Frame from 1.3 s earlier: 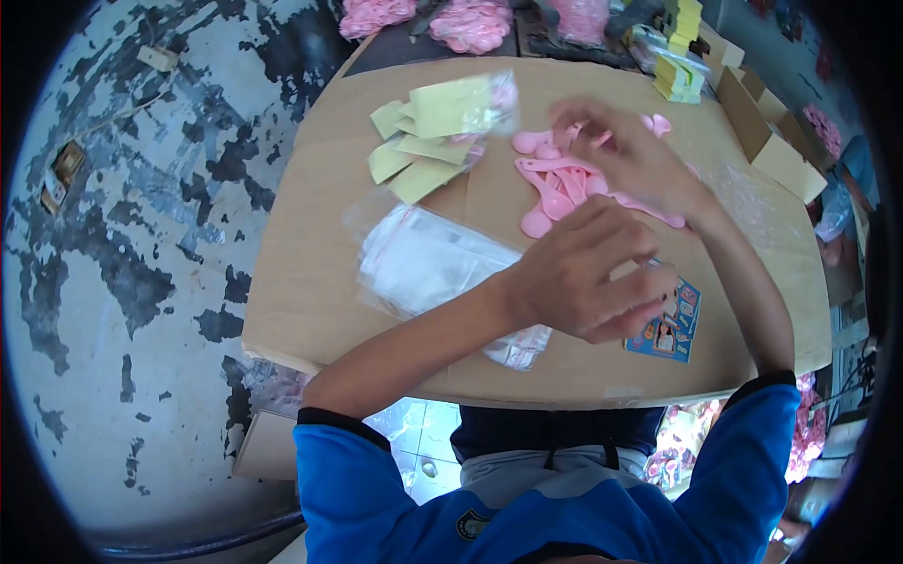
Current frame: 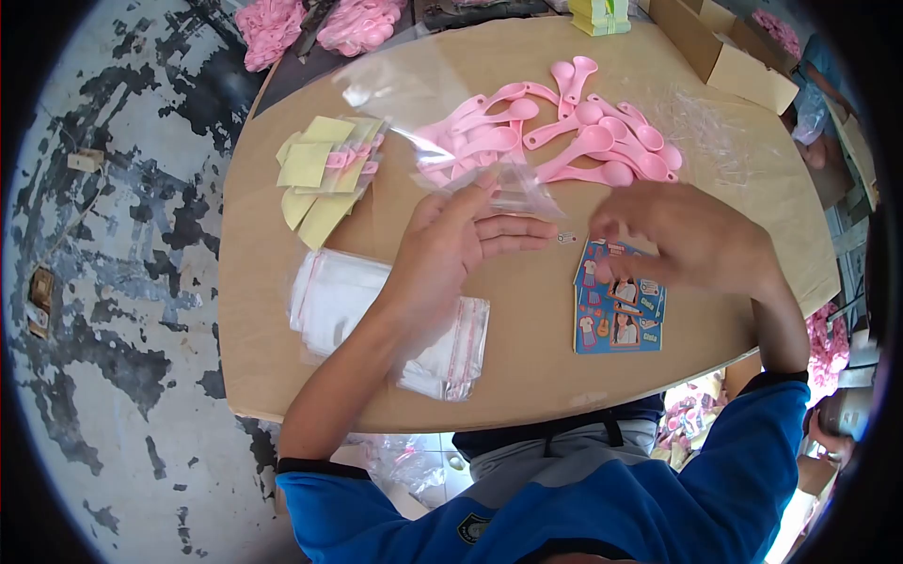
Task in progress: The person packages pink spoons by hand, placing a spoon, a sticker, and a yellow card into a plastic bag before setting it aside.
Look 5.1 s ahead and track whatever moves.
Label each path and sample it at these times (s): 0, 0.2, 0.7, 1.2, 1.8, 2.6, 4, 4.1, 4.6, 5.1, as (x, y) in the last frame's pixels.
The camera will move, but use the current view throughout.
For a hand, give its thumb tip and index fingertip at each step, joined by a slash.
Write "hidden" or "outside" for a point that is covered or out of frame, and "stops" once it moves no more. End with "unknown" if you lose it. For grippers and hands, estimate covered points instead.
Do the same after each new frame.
clear plastic bag: (451, 134) (468, 151) (453, 172) (451, 166) (473, 178) (490, 192) (449, 189) (449, 185) (457, 182) (454, 191)
blue sticker card with yellow back: (621, 271) (617, 270) (606, 220) (551, 182) (537, 204) (497, 194) (420, 188) (418, 185) (429, 188) (439, 195)
pink plastic spoon: (578, 149) (578, 149) (578, 149) (578, 149) (578, 149) (578, 149) (615, 131) (626, 133) (566, 163) (549, 181)
left hand: (481, 164)/(529, 185) (431, 147)/(510, 163) (459, 161)/(490, 160) (454, 159)/(488, 152) (487, 180)/(514, 170) (548, 228)/(546, 176) (473, 176)/(441, 124) (462, 171)/(433, 123) (484, 178)/(450, 126) (506, 197)/(478, 144)
right hand: (609, 264)/(604, 220) (626, 299)/(622, 237) (603, 231)/(599, 213) (562, 182)/(546, 172) (545, 201)/(521, 180) (545, 221)/(520, 197) (639, 108)/(607, 116) (645, 113)/(617, 120) (614, 152)/(573, 155) (567, 205)/(551, 169)

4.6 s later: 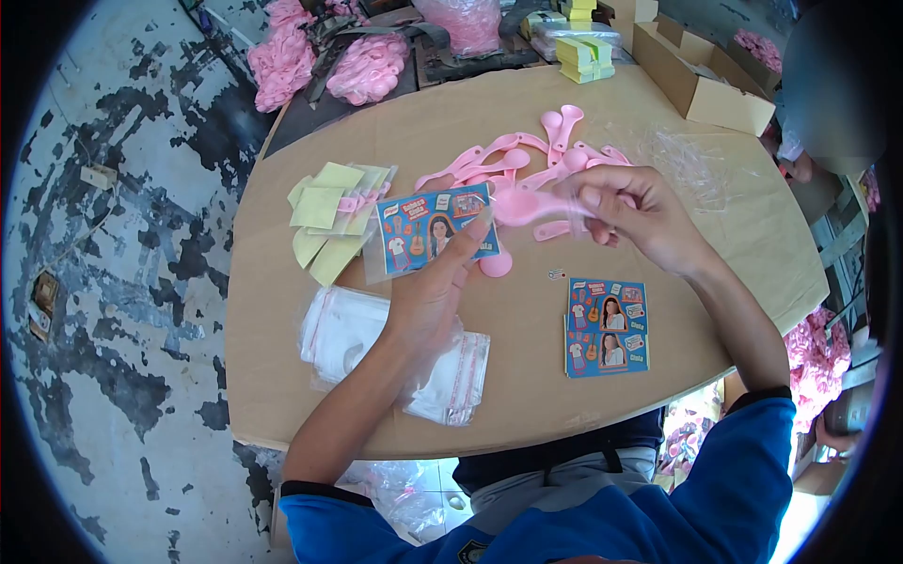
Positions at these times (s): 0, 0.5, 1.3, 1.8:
clear plastic bag: (459, 226) (457, 233) (497, 235) (511, 252)
blue sticker card with yellow back: (436, 230) (447, 236) (509, 265) (524, 310)
pink plastic spoon: (550, 206) (534, 223) (490, 227) (519, 253)
left hand: (482, 221)/(452, 177) (500, 237)/(476, 193) (516, 252)/(509, 223) (511, 245)/(547, 250)
right hand: (589, 194)/(557, 199) (551, 241)/(537, 212) (540, 213)/(542, 201) (525, 169)/(505, 140)

